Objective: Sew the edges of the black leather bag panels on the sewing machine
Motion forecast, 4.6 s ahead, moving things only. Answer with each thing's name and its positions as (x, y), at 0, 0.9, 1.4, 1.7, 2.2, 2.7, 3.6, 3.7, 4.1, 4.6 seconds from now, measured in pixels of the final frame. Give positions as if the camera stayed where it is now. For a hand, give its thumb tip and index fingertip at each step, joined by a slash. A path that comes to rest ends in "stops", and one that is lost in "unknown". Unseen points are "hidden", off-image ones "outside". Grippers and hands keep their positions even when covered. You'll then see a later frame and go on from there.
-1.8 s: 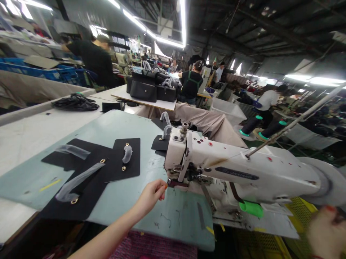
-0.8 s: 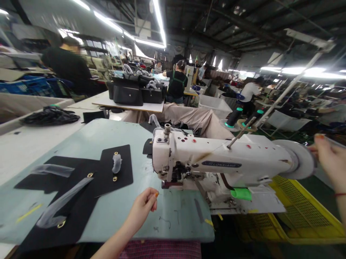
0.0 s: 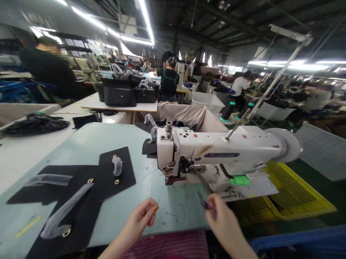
black leather panel with plastic-wrapped handle: (116, 171) (116, 171) (116, 171) (116, 171) (116, 171) (116, 171) (125, 178) (125, 183) (129, 200) (140, 193)
pink thread snips: (206, 205) (174, 184) (158, 206) (165, 220) (182, 201) (184, 202) (186, 205) stops
thin black sewing thread: hidden (149, 193) (142, 202) (153, 194) (166, 182) (150, 180) hidden hidden hidden hidden
left hand: (157, 205)/(156, 211) (140, 206)/(141, 209) (137, 198)/(137, 201) (136, 189)/(138, 183) (165, 182)/(164, 183) (136, 185)/(137, 188) (119, 169)/(122, 174) (119, 174)/(122, 180) (123, 212)/(124, 203) (143, 204)/(147, 204)
right hand: (214, 205)/(212, 198) (172, 183)/(168, 182) (157, 208)/(153, 208) (166, 222)/(161, 224) (186, 203)/(182, 198) (175, 188)/(170, 178) (157, 208)/(154, 205) (155, 201)/(151, 201) (144, 203)/(144, 217) (155, 208)/(150, 220)

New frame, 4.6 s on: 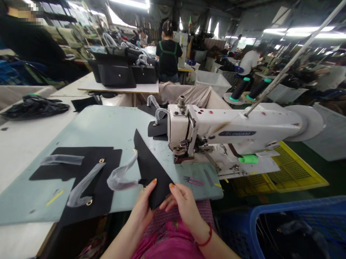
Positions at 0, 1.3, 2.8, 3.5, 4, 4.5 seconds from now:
black leather panel with plastic-wrapped handle: (152, 171) (162, 151) (161, 149) (158, 146) (153, 153) (151, 167)
left hand: (157, 180)/(160, 180) (167, 152)/(165, 152) (166, 154)/(166, 157) (166, 158)/(164, 162) (169, 162)/(169, 166) (177, 167)/(177, 166)
right hand: (170, 183)/(165, 193) (174, 159)/(170, 168) (172, 157)/(167, 165) (172, 156)/(168, 166) (174, 158)/(173, 170) (178, 158)/(181, 171)

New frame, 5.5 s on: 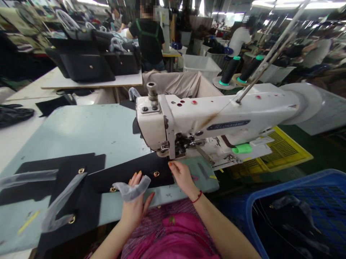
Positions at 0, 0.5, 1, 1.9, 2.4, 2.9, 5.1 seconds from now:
black leather panel with plastic-wrapped handle: (134, 176) (134, 179) (135, 177) (138, 175) (138, 175) (138, 175) (139, 163)
left hand: (152, 192)/(147, 178) (150, 180)/(150, 173) (151, 175)/(150, 169) (148, 167)/(149, 159) stops
right hand: (170, 164)/(167, 167) (166, 166)/(167, 177) (165, 162)/(166, 172) (167, 174)/(167, 182) (167, 173)/(168, 182) (167, 174)/(167, 183) (163, 156)/(163, 168)

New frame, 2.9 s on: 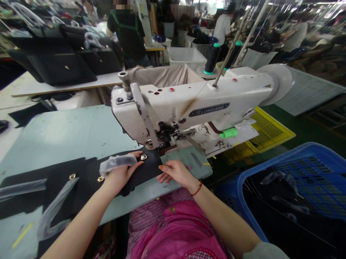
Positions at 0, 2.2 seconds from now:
black leather panel with plastic-wrapped handle: (130, 170) (130, 159)
right hand: (159, 166)/(161, 175) (154, 150)/(156, 161)

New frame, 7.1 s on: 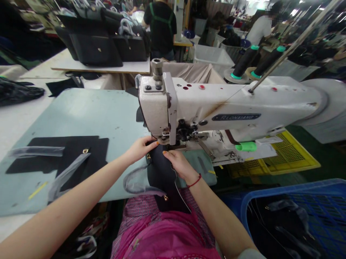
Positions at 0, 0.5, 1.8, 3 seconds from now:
black leather panel with plastic-wrapped handle: (164, 178) (162, 184) (160, 187) (158, 163)
left hand: (158, 144)/(159, 141) (157, 170)/(157, 165) (160, 162)/(159, 162) (158, 142)/(156, 141)
right hand: (164, 152)/(166, 161) (166, 172)/(163, 169) (167, 170)/(170, 179) (165, 147)/(169, 157)

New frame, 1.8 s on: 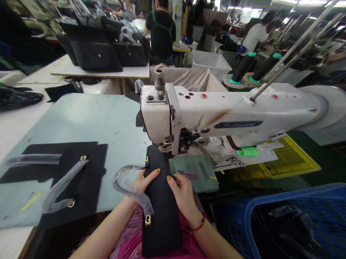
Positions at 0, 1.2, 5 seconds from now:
black leather panel with plastic-wrapped handle: (161, 196) (159, 170) hidden
left hand: (160, 170)/(159, 169) (158, 148)/(156, 147) unknown
right hand: (168, 178)/(171, 187) (166, 154)/(169, 164) (162, 160)/(159, 160)

